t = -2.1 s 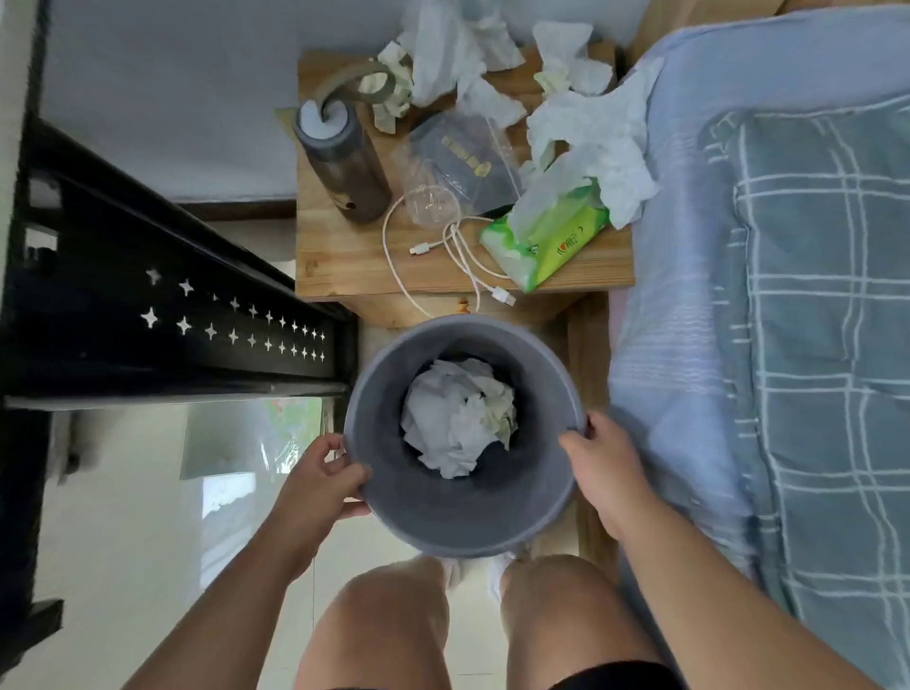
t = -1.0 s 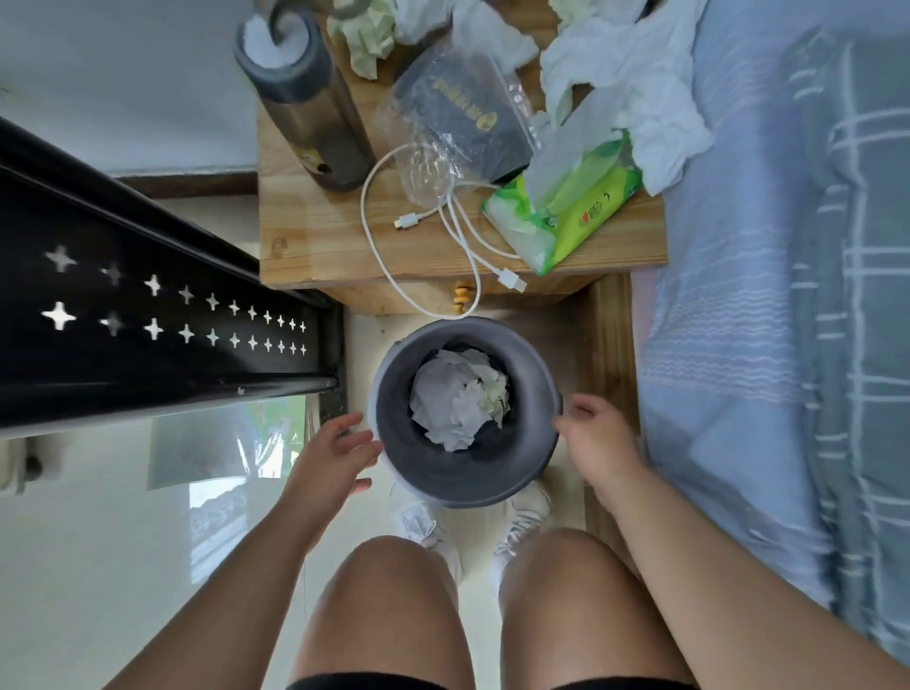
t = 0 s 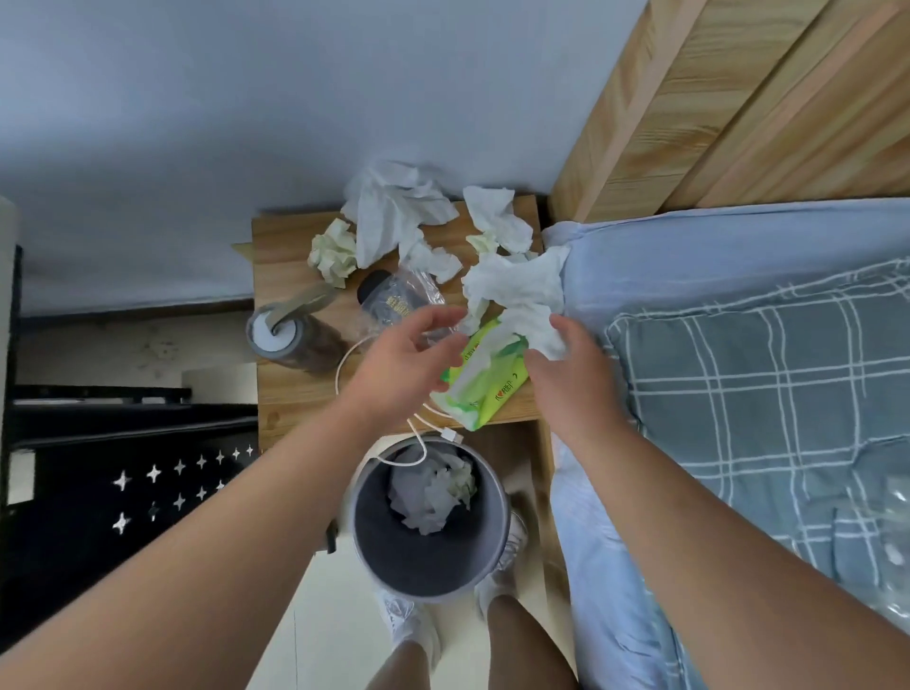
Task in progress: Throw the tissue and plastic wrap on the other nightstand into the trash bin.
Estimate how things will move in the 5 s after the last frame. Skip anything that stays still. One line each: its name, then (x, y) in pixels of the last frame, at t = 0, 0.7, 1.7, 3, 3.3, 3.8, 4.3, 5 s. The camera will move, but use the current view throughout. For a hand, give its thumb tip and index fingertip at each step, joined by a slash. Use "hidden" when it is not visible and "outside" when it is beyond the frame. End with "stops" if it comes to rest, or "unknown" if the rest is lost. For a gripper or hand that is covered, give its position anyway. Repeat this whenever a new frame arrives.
crumpled white tissue: (536, 327) (518, 331) (507, 480) hidden hidden hidden hidden hidden
crumpled white tissue: (505, 280) (515, 279) (339, 508) hidden hidden hidden hidden hidden
left hand: (459, 334)/(468, 310) (493, 294)/(497, 272) (360, 529)/(372, 542) (387, 509)/(394, 500) (387, 448)/(395, 442) (427, 388)/(413, 343) (398, 369)/(403, 348) (403, 394)/(410, 383)
right hand: (531, 350)/(546, 312) (519, 343)/(535, 313) (515, 499)/(506, 507) (486, 495)/(471, 490) (494, 434)/(479, 436) (517, 303)/(503, 303) (461, 313)/(471, 283) (495, 313)/(495, 294)

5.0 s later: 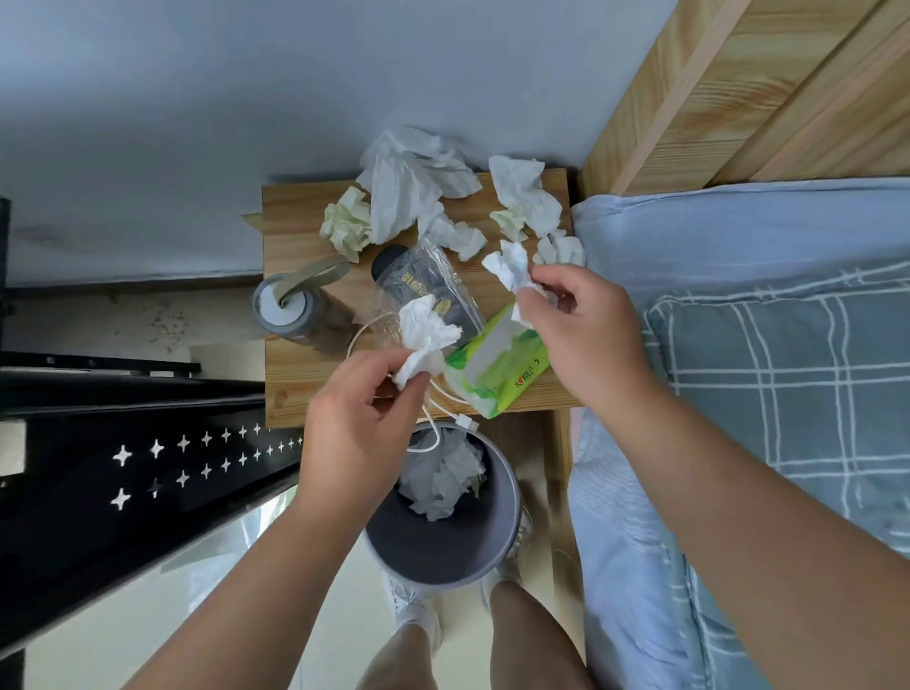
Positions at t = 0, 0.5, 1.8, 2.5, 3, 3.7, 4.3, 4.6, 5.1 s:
crumpled white tissue: (424, 337) (387, 513) hidden hidden hidden hidden hidden hidden hidden
crumpled white tissue: (513, 270) (475, 465) hidden hidden hidden hidden hidden hidden hidden
crumpled white tissue: (560, 250) (560, 250) (560, 250) (560, 250) (554, 252) (533, 245) (541, 295) (530, 390) (475, 502)
white tissue with yellowish scrap: (523, 196) (523, 196) (523, 196) (523, 196) (523, 196) (500, 198) (466, 270) (419, 366) (392, 509)
left hand: (419, 376)/(427, 364) (384, 530)/(389, 526) (421, 502)/(432, 492) (495, 261)/(499, 250) (508, 235)/(530, 213) (483, 226)/(489, 213) (446, 304)/(449, 291) (408, 404)/(402, 392) (382, 538)/(382, 526)
right hand: (523, 291)/(523, 271) (484, 483)/(481, 483) (502, 452)/(494, 450) (546, 285)/(557, 252) (536, 278)/(532, 267) (551, 269)/(542, 246) (553, 321)/(539, 297) (542, 430)/(531, 416) (497, 537)/(477, 530)

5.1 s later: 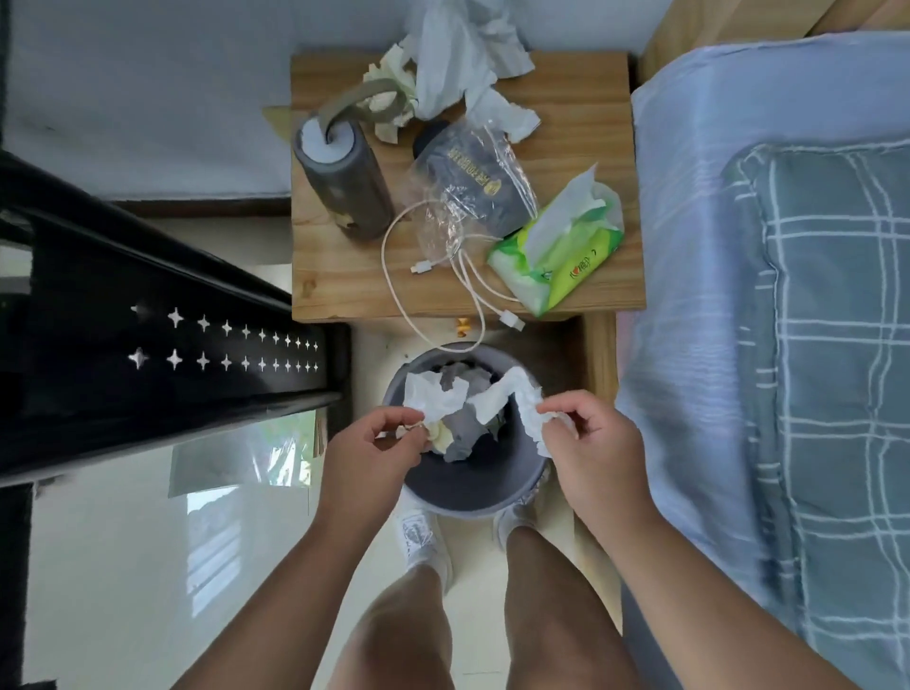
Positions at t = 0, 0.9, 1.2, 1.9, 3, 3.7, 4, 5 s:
crumpled white tissue: (452, 53) (452, 53) (452, 53) (452, 53) (493, 41) (463, 188) (430, 342) hidden
crumpled white tissue: (502, 114) (502, 114) (502, 114) (502, 114) (543, 65) (674, 107) (596, 311) hidden
left hand: (422, 431)/(424, 415) (438, 434)/(436, 415) (446, 385)/(449, 368) (483, 97)/(483, 79) (499, 25)/outside (459, 159)/(472, 149) (424, 348)/(424, 348) (440, 423)/(448, 420)
right hand: (552, 427)/(534, 415) (517, 402)/(501, 396) (555, 336)/(534, 328) (562, 80)/(540, 76) (558, 80)/(558, 82) (689, 170)/(691, 159) (612, 363)/(612, 358) (522, 404)/(517, 408)

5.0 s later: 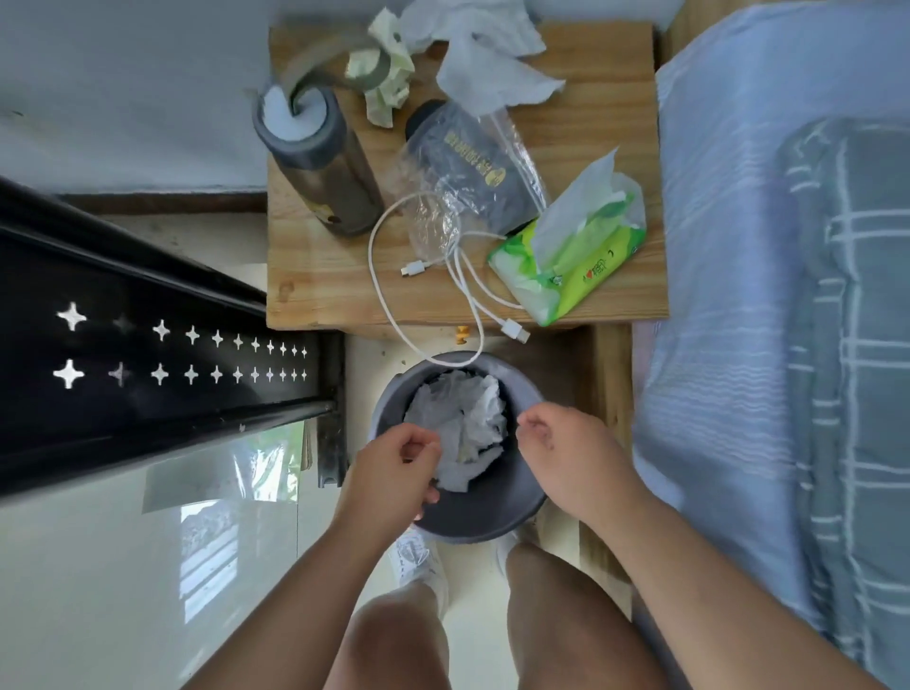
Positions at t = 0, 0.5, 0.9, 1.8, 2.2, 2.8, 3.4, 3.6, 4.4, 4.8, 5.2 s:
crumpled pale yellow tissue: (381, 67) (381, 67) (381, 67) (378, 48) (447, 25) (431, 261) (427, 448) (426, 456) (427, 444) stops
flat white tissue: (493, 78) (493, 78) (493, 78) (497, 66) outside (602, 193) (504, 424) stops
left hand: (433, 444)/(441, 440) (456, 233)/(469, 231) (515, 34)/(479, 2) (391, 81)/(395, 41) (465, 28)/outside (438, 258)/(404, 200) (430, 446)/(426, 431) (425, 454)/(426, 436) (395, 315)/(424, 330) (468, 178)/(452, 151) (460, 219)/(446, 141)
right hand: (526, 425)/(520, 428) (590, 181)/(560, 209) (575, 21)/(557, 27) (556, 80)/(579, 89) (611, 9)/(636, 30) (663, 221)/(645, 204) (525, 435)/(525, 445) (513, 443)/(526, 449) (600, 235)/(609, 258) outside (519, 55)/(514, 11)

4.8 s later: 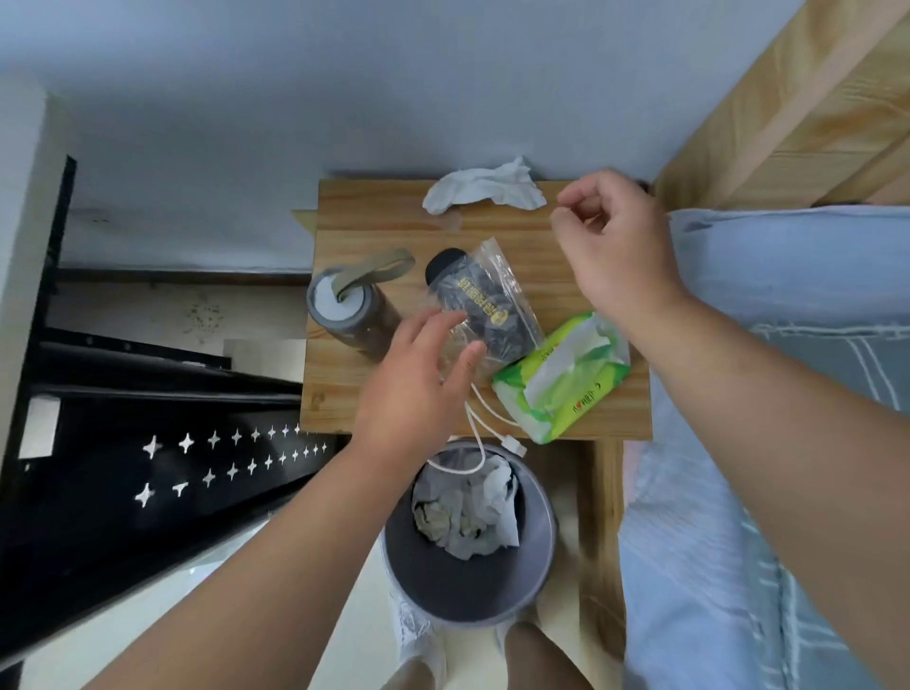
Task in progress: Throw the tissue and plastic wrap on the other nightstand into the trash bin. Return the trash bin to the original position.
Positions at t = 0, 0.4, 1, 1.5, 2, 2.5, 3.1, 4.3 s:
long crumpled white tissue: (485, 188) (485, 188) (489, 195) (581, 309) (505, 506) (487, 506) hidden hidden
clear plastic bag: (483, 306) (483, 306) (494, 313) (470, 423) (431, 543) (442, 529) (465, 527) hidden
left hand: (473, 340)/(462, 308) (469, 349)/(459, 288) (464, 325)/(478, 300) (445, 427)/(459, 412) (415, 540)/(429, 543) (435, 544)/(426, 517) (401, 526)/(388, 493) unknown
right hand: (560, 213)/(557, 205) (523, 212)/(520, 177) (546, 222)/(547, 223) (629, 384)/(624, 391) (524, 567)/(539, 592) (497, 546)/(504, 533) (540, 542)/(544, 530) unknown

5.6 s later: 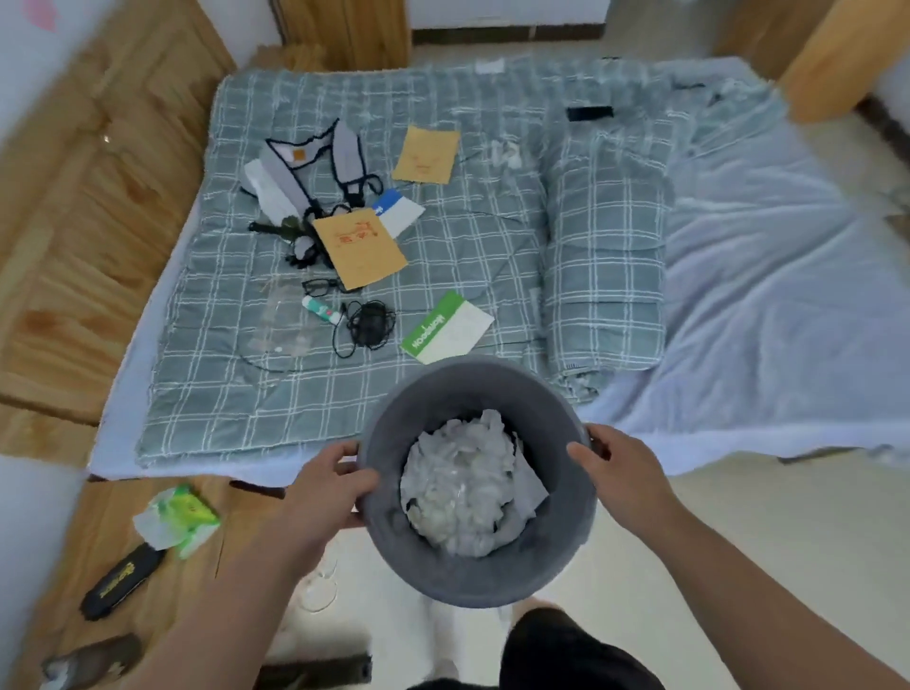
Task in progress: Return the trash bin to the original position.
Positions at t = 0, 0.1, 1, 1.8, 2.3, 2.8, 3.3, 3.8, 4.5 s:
gray round trash bin: (476, 481) (539, 491) outside outside outside outside outside outside outside
left hand: (376, 488)/(382, 455) (432, 481)/(441, 449) outside outside outside outside outside outside outside
right hand: (572, 447)/(582, 467) (637, 469)/(645, 492) outside outside outside outside outside outside outside

